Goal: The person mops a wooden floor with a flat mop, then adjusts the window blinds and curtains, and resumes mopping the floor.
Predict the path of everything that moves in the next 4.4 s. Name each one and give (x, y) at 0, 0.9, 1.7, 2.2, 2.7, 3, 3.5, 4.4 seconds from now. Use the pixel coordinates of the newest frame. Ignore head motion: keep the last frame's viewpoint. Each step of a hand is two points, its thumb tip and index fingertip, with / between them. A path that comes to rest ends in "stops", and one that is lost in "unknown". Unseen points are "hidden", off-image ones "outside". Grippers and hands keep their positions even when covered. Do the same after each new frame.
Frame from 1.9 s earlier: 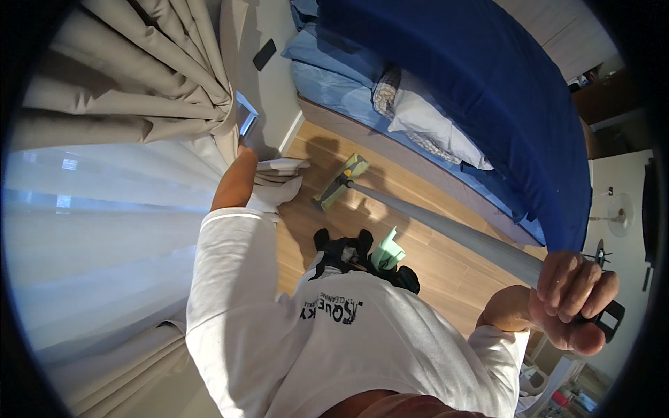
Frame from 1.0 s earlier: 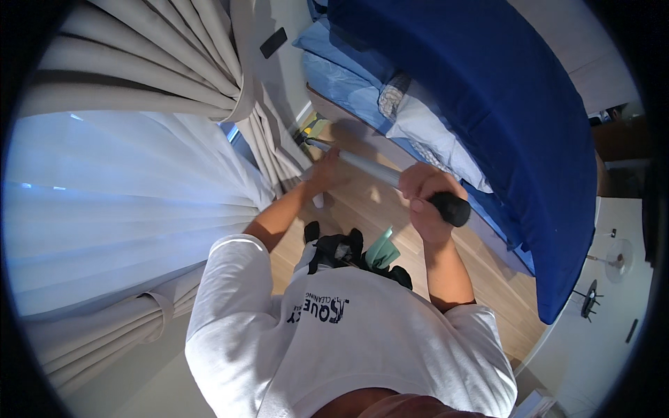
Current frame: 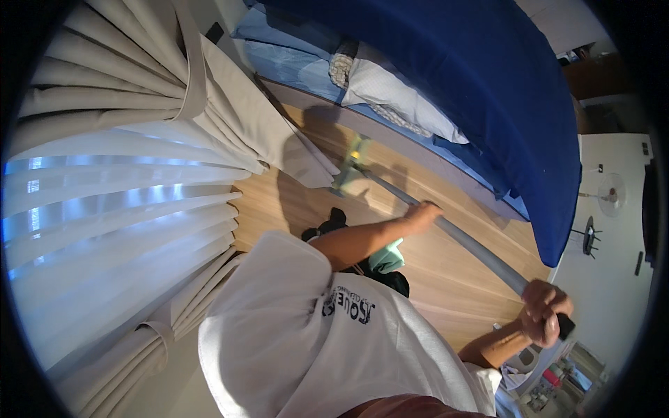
flat mop with gray handle and green pad: (410, 201) (415, 279) (489, 318) (453, 255) (429, 195) (475, 247) (486, 297) (288, 313)
left hand: (430, 218)/(441, 214) (403, 251)/(410, 250) (489, 318)/(499, 318) (430, 213)/(434, 203) (405, 179)/(406, 176) (451, 230)/(455, 230) (488, 301)/(495, 295) (293, 267)/(295, 266)
right hand: (552, 320)/(547, 317) (487, 380)/(491, 373) outside (553, 360)/(550, 350) (528, 272)/(525, 273) (553, 329)/(548, 330) (539, 403)/(535, 400) (358, 409)/(366, 404)

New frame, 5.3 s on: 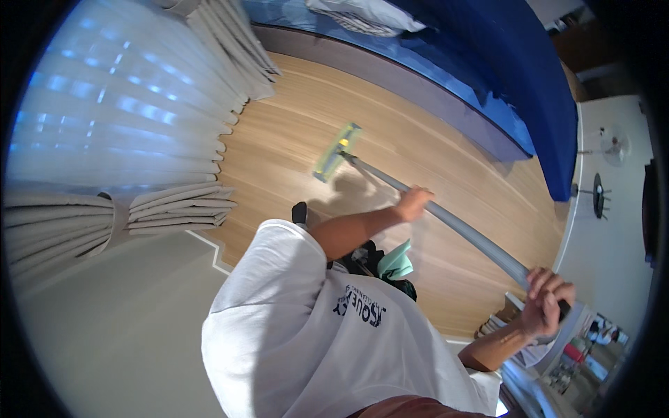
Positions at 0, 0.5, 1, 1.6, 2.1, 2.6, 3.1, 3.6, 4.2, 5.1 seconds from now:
flat mop with gray handle and green pad: (433, 208) (425, 230) (238, 207) (277, 229) (457, 292) (350, 284) (238, 243) (230, 255) (358, 279) (318, 310)
left hand: (420, 206)/(431, 201) (448, 241)/(463, 236) (259, 186)/(267, 178) (283, 210)/(286, 203) (454, 271)/(461, 264) (358, 240)/(367, 232) (252, 214)/(256, 209) (240, 230)/(243, 225) (353, 252)/(355, 247) (322, 262)/(326, 256)
right hand: (551, 300)/(552, 301) (569, 406)/(570, 396) (289, 301)/(306, 292) (348, 292)/(353, 296) (549, 389)/(548, 386) outside/(486, 412) (288, 329)/(296, 320) (283, 309)/(285, 303) (480, 326)/(479, 320) (452, 408)/(463, 385)

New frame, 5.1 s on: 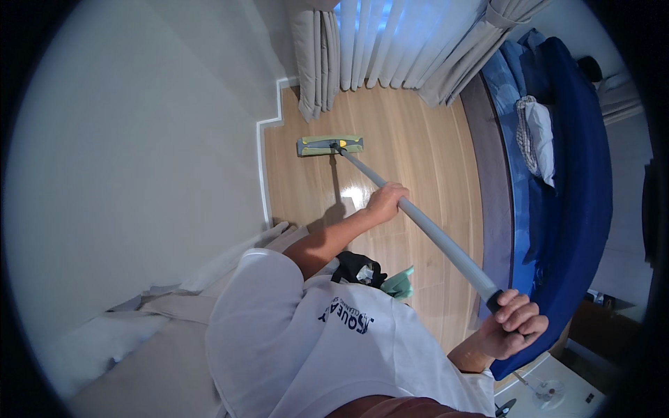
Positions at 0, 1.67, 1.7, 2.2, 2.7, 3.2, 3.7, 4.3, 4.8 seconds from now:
flat mop with gray handle and green pad: (406, 205) (344, 203) (345, 205) (383, 298) (375, 261) (417, 336) outside (477, 379) (467, 404)
left hand: (395, 200)/(404, 199) (340, 183)/(343, 179) (340, 183)/(343, 179) (377, 267)/(381, 263) (361, 231)/(367, 226) (400, 308)/(401, 304) (438, 413)/(443, 415) (457, 343)/(466, 345) (453, 392)/(455, 394)
right hand: (519, 337)/(518, 329) (400, 281)/(407, 284) (397, 281)/(405, 284) (457, 388)/(464, 385) (421, 356)/(422, 350) (455, 415)/(450, 411) outside outside outside

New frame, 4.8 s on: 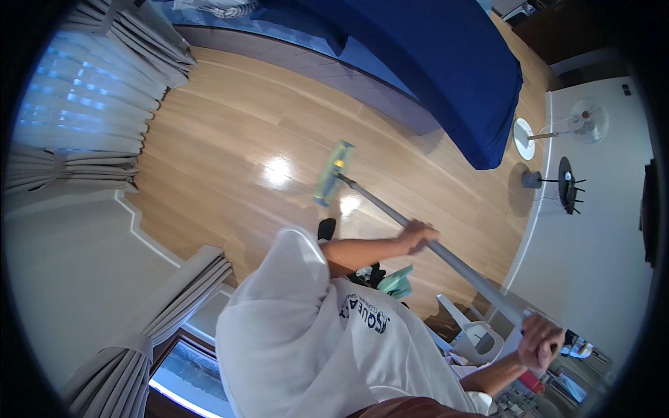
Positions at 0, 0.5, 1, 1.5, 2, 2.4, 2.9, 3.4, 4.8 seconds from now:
flat mop with gray handle and green pad: (439, 249) (456, 226) (300, 183) (442, 248) (509, 286) (450, 206) (421, 148) (501, 206) (547, 238)
left hand: (430, 240)/(438, 240) (446, 222)/(459, 216) (284, 176)/(285, 166) (415, 234)/(421, 230) (485, 273)/(495, 268) (400, 187)/(410, 181) (385, 148)/(392, 146) (474, 209)/(477, 209) (523, 229)/(527, 215)
right hand: (544, 347)/(542, 346) (604, 365)/(602, 356) (399, 238)/(410, 239) (532, 314)/(532, 314) (573, 373)/(576, 368) (562, 295)/(561, 287) (531, 209)/(528, 216) (599, 273)/(593, 279) (591, 293)/(591, 288)

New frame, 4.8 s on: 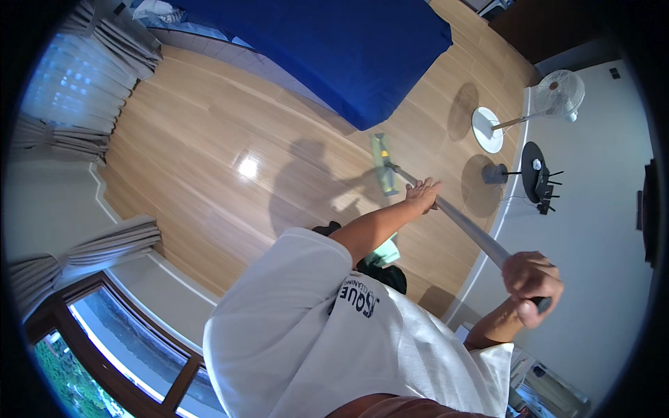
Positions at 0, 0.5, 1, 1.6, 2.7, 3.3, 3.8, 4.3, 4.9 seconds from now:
flat mop with gray handle and green pad: (441, 203) (511, 231) (495, 233) (526, 237) (524, 258) (542, 203) (523, 198) (527, 201) (523, 186)
left hand: (430, 204)/(437, 186) (282, 234)/(275, 214) (280, 267)/(268, 252) (310, 257)/(297, 241) (316, 268)/(303, 249) (316, 275)/(299, 258) (315, 276)/(298, 261) (320, 270)/(304, 253) (310, 280)/(300, 263)

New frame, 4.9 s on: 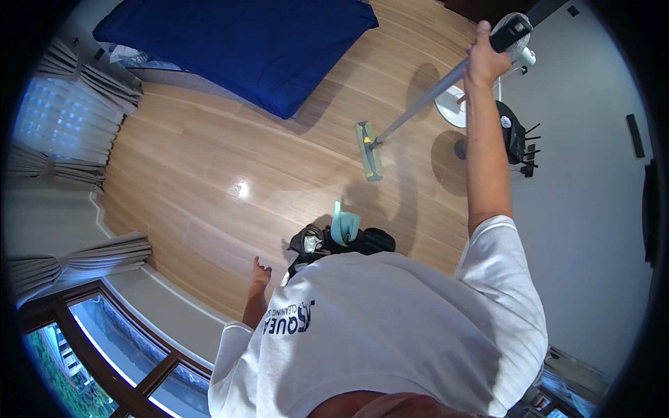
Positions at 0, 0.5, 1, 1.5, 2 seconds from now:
flat mop with gray handle and green pad: (418, 107) (428, 136) (465, 132) (447, 128) (527, 94)
left hand: (269, 271)/(258, 255) (264, 239)/(250, 225) (371, 192)/(360, 168) (464, 129)/(462, 125) (491, 106)/(495, 91)
right hand: (482, 22)/(485, 34) (552, 100)/(546, 112) (543, 143)/(530, 143) (576, 100)/(563, 102) (617, 95)/(611, 78)

